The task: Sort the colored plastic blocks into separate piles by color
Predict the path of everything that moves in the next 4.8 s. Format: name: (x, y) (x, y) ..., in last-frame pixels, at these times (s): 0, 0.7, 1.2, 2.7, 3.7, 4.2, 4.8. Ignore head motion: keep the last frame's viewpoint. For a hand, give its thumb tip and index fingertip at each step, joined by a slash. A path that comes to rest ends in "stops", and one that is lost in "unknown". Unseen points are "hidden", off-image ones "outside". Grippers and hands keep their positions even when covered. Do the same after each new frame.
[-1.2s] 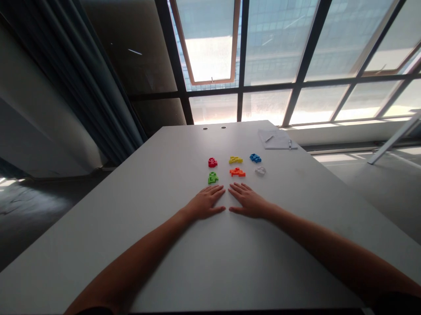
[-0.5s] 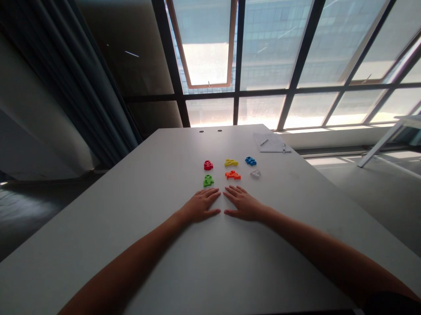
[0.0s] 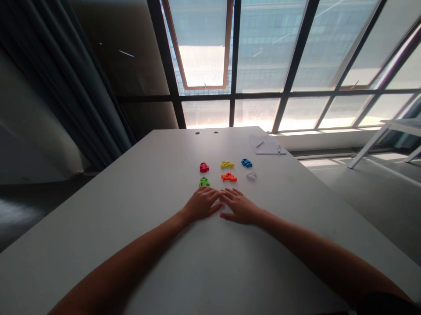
green arch-shaped plastic block: hidden hidden hidden (172, 186) (163, 189) (158, 193) (158, 193)
yellow plastic blocks: (227, 164) (227, 164) (225, 165) (180, 173) (173, 175) stops
blue plastic blocks: (247, 163) (245, 161) (236, 162) (190, 167) (184, 171) stops
orange plastic blocks: (229, 178) (229, 178) (224, 177) hidden (168, 189) stops
left hand: (223, 203)/(226, 195) (271, 177)/(260, 161) (256, 175)/(250, 166) (206, 174)/(203, 167) (199, 180)/(200, 174) (207, 197)/(213, 188) (220, 218)/(218, 194)

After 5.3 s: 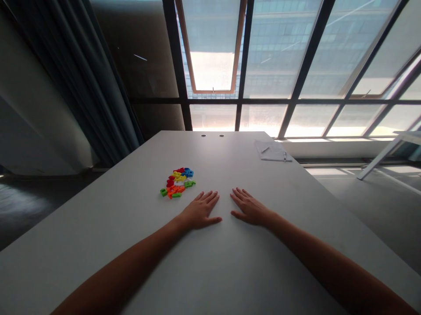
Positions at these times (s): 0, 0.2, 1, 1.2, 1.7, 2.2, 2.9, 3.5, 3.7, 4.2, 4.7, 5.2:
small red plastic block: hidden hidden hidden hidden hidden hidden (234, 196) (234, 196) (234, 196) (236, 195) (236, 195) (231, 183)
green arch-shaped plastic block: (163, 192) (163, 192) (163, 192) (163, 192) (163, 192) (163, 192) (187, 198) (209, 203) (209, 203) (213, 203) (215, 200) (216, 201)
green bar-shaped plastic block: (176, 195) (176, 195) (177, 195) (178, 195) (188, 210) (189, 216) (189, 216) (207, 225) stops
yellow plastic blocks: (179, 177) (179, 177) (187, 179) (189, 180) (193, 181) (232, 198) (232, 207) stops
blue plastic blocks: (188, 173) (188, 173) (189, 173) (189, 173) (208, 184) (247, 211) stops
orange plastic blocks: (175, 190) (175, 190) (175, 190) (175, 190) (175, 190) (175, 190) (175, 190) (212, 220) stops
left hand: (222, 220)/(222, 196) (222, 219)/(221, 196) (197, 179)/(193, 169) (197, 180)/(193, 170) (214, 196)/(213, 181) (251, 233)/(258, 213) (189, 195)/(190, 185) (213, 189)/(220, 186) (203, 197)/(212, 195) (209, 204)/(215, 201) (209, 202)/(213, 201) (212, 203)/(216, 199)
right hand: (230, 214)/(230, 195) (230, 213)/(230, 194) (230, 212)/(230, 194) (230, 213)/(229, 194) (234, 199)/(231, 189) (245, 184)/(238, 186) (241, 187)/(237, 188) (240, 191)/(235, 191) (238, 195)/(235, 194) (238, 197)/(234, 194) (240, 196)/(235, 197) (233, 183)/(230, 184)

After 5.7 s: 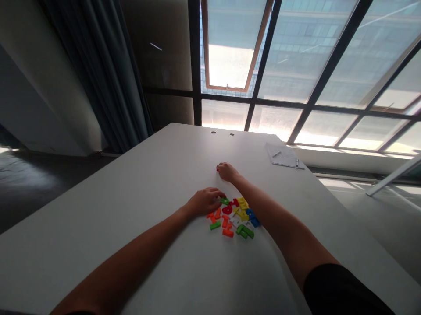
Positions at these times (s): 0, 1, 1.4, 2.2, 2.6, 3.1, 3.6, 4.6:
red plastic block: (251, 199) (248, 191) (229, 185) (212, 170) (215, 166) (218, 166) stops
red plastic block: (235, 202) (235, 202) (235, 202) (235, 202) (235, 202) (235, 202) (236, 201) (222, 172)
left hand: (219, 203)/(225, 200) (219, 202)/(226, 198) (218, 195)/(222, 190) (211, 171)/(212, 169) (216, 168)/(215, 166) (217, 169)/(221, 166) (239, 207)/(238, 201) (222, 173)/(223, 162)
right hand: (221, 170)/(218, 172) (248, 193)/(247, 191) (232, 184)/(228, 182) (250, 189)/(247, 188) stops

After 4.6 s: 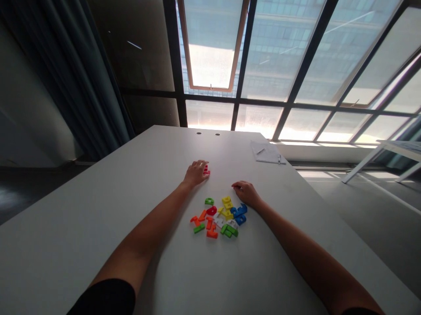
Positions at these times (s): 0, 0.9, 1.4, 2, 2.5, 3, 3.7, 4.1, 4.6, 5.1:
rounded red plastic block: (211, 211) (211, 211) (211, 211) (211, 211) (211, 211) (212, 209) (203, 176) (204, 173) stops
left hand: (207, 174)/(208, 163) (205, 173)/(208, 170) (204, 172)/(208, 171) (204, 172)/(209, 169) (204, 174)/(209, 167) (214, 215)/(217, 213) (202, 179)/(206, 176) (203, 175)/(206, 167) (206, 190)/(209, 189) (208, 195)/(207, 193)

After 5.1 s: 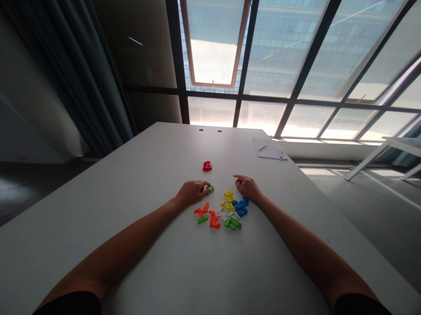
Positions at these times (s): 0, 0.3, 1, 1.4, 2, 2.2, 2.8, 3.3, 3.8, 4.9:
green arch-shaped plastic block: (210, 188) (207, 182) stops
green plastic block: (230, 225) (230, 225) (230, 225) (230, 228) (221, 201) (220, 209) (206, 186) (204, 184) stops
green plastic block: (236, 223) (236, 223) (236, 223) (236, 229) (227, 199) (227, 209) (227, 209) (227, 209) (227, 209) (213, 186)
left hand: (211, 190)/(210, 187) (207, 182)/(206, 177) (231, 232)/(234, 221) (230, 234)/(232, 224) (223, 207)/(223, 200) (223, 213)/(225, 205) (207, 190)/(205, 184) (207, 186)/(206, 177) (207, 184)/(206, 178) (206, 186)/(207, 175)
right hand: (238, 183)/(233, 177) (238, 183)/(232, 181) (238, 183)/(233, 182) (238, 183)/(233, 182) (238, 183)/(233, 182) (238, 183)/(233, 182) (237, 183)/(233, 183) (238, 184)/(233, 183) (237, 183)/(232, 182) (217, 186)/(215, 185)

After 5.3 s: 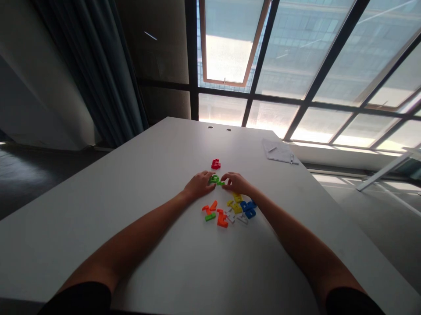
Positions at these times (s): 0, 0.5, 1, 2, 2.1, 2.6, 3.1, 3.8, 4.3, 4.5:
green bar-shaped plastic block: (210, 217) (210, 217) (210, 217) (210, 217) (210, 217) (210, 217) (212, 218) (213, 184) stops
left hand: (214, 184)/(216, 174) (214, 184)/(216, 174) (214, 184)/(217, 175) (214, 182)/(217, 176) (214, 182)/(217, 176) (213, 183)/(216, 172) (203, 177)/(207, 172) (206, 181)/(210, 177) (205, 181)/(206, 178) (203, 181)/(204, 180)
right hand: (224, 186)/(221, 182) (225, 183)/(224, 184) (225, 183)/(221, 183) (223, 183)/(220, 182) (223, 183)/(220, 182) (219, 196)/(217, 197) (217, 216)/(215, 216) (216, 184)/(215, 185) (233, 190)/(229, 191) (242, 194)/(235, 198)

